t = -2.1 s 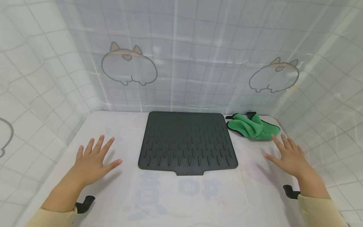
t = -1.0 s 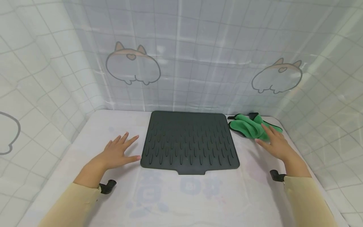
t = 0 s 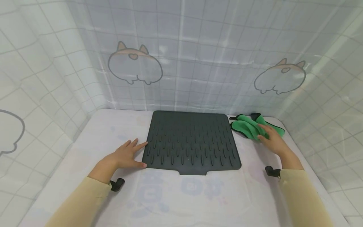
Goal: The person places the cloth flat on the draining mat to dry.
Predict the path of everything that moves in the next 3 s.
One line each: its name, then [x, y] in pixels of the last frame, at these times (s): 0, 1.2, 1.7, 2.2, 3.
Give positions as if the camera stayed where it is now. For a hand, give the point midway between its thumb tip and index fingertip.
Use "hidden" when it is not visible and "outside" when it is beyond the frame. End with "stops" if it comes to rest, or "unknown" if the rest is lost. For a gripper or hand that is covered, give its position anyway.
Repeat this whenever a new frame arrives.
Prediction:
right hand: [255, 130] [253, 133] [256, 129] [260, 123] [255, 108]

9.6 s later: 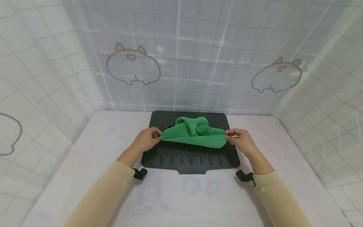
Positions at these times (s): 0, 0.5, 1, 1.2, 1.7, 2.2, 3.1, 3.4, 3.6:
green cloth with black trim: [193, 134] [194, 138] [195, 138] [195, 139] [195, 135] [194, 142] stops
left hand: [156, 138] [159, 143] [164, 136] [165, 135] [157, 136] [154, 153] [163, 137] [166, 137] [163, 136]
right hand: [220, 136] [221, 142] [218, 138] [218, 139] [222, 135] [221, 145] [217, 135] stops

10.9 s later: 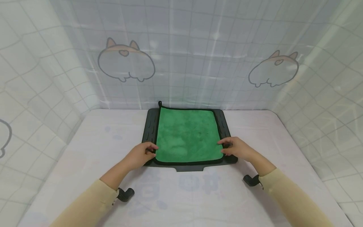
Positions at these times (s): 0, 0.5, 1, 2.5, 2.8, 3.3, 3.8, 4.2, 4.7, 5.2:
left hand: [151, 153] [151, 154] [151, 155] [161, 149] [158, 151] [154, 148] [167, 139] [162, 140] [162, 123] [166, 123]
right hand: [215, 148] [217, 150] [217, 151] [201, 144] [207, 149] [209, 143] [198, 131] [203, 133] [201, 118] [198, 120]

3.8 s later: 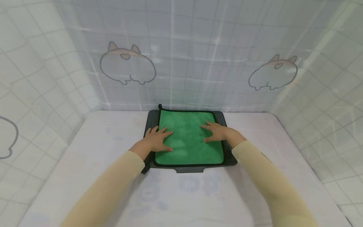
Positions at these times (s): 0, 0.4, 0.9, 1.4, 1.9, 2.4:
left hand: [167, 141] [162, 142] [163, 125] stops
right hand: [198, 133] [203, 135] [201, 120] stops

